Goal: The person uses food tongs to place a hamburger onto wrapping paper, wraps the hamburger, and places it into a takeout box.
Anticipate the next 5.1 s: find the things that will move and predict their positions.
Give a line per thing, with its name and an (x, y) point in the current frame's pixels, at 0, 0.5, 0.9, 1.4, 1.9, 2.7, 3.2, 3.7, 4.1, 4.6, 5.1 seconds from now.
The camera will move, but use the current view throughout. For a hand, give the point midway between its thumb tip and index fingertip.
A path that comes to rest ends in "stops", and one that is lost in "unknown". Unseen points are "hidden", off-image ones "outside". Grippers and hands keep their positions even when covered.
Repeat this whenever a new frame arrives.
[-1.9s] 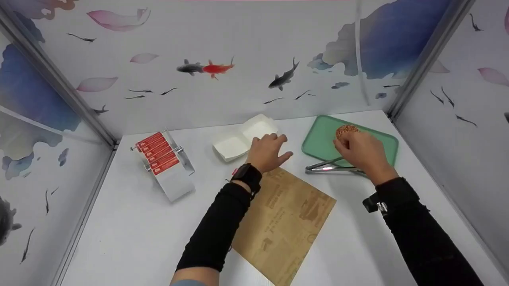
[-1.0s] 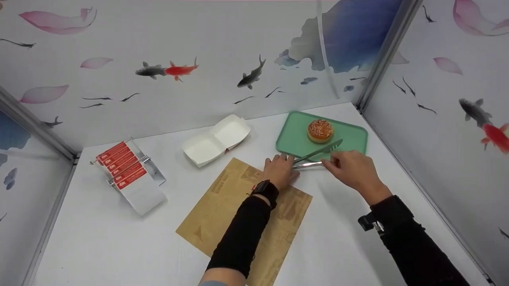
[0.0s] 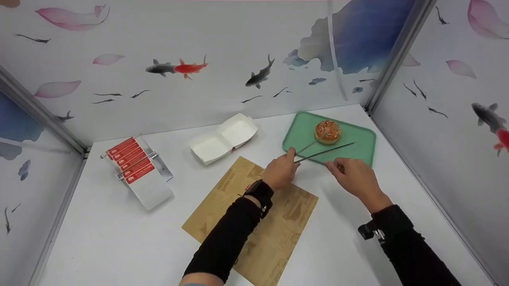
metal food tongs: (317, 151) (318, 139) (332, 137) (336, 138) (329, 134) (341, 140) (346, 141) (349, 141) (346, 145) (346, 145) (338, 142)
sesame-topped hamburger: (327, 133) (327, 133) (327, 133) (327, 133) (327, 133) (327, 133) (327, 133) (327, 133) (325, 132) (325, 131) (313, 127)
left hand: (300, 161) (303, 160) (313, 168) (319, 170) (317, 181) (252, 189) (224, 203) (220, 209) (218, 213) (220, 217) (218, 221)
right hand: (334, 171) (320, 147) (317, 148) (327, 145) (324, 150) (344, 146) (354, 146) (355, 147) (348, 154) (346, 153) (340, 152)

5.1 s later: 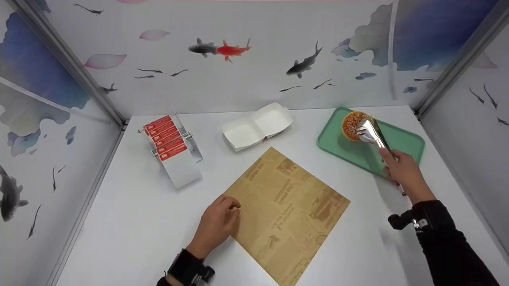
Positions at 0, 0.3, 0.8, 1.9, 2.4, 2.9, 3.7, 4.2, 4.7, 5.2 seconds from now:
metal food tongs: (383, 146) (361, 149) (327, 182) (315, 207) (316, 208) (325, 198) (353, 156) (367, 149) (372, 152) (373, 152)
sesame-topped hamburger: (357, 126) (334, 133) (295, 171) (279, 202) stops
left hand: (244, 210) (244, 210) (243, 213) (241, 216) (242, 217) (242, 218) (244, 227) stops
right hand: (382, 156) (366, 163) (334, 193) (322, 216) (323, 215) (332, 207) (358, 163) (371, 153) (378, 156) (379, 158)

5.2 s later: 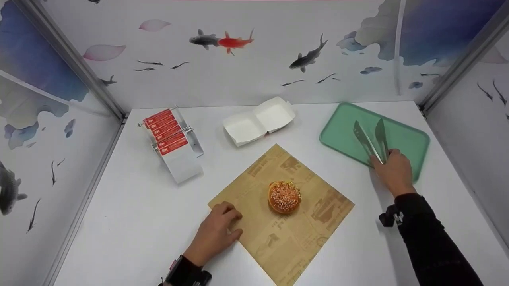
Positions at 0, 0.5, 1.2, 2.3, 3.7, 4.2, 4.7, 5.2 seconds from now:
left hand: (245, 225) (245, 225) (253, 206) (257, 218) (236, 180) stops
right hand: (383, 155) (385, 152) (319, 214) (317, 217) (309, 208) (296, 215) (307, 218) (307, 218)

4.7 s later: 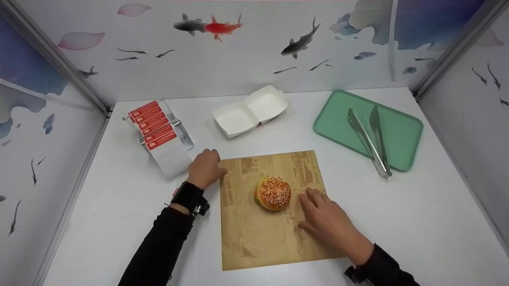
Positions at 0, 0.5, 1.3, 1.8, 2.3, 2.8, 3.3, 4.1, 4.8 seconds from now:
left hand: (226, 168) (228, 170) (262, 175) (279, 187) (282, 189) (282, 192) stops
right hand: (302, 209) (302, 209) (303, 209) (302, 210) (302, 210) (302, 210) (332, 243) (341, 244) (334, 247)

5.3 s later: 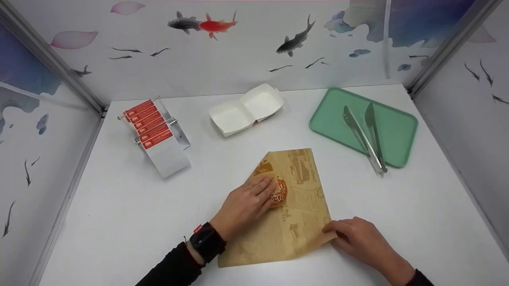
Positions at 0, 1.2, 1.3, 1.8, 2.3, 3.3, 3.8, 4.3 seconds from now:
left hand: (277, 192) (273, 192) (273, 192) (267, 189) (271, 190) stops
right hand: (330, 236) (290, 198) (289, 195) (281, 187) (279, 184) (274, 194) stops

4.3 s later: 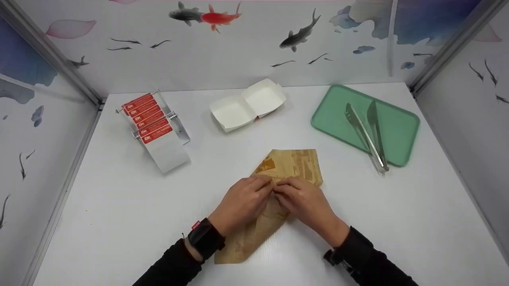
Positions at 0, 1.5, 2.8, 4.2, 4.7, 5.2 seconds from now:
right hand: (278, 193) (312, 158) (303, 154) (282, 176) (283, 175) (311, 182)

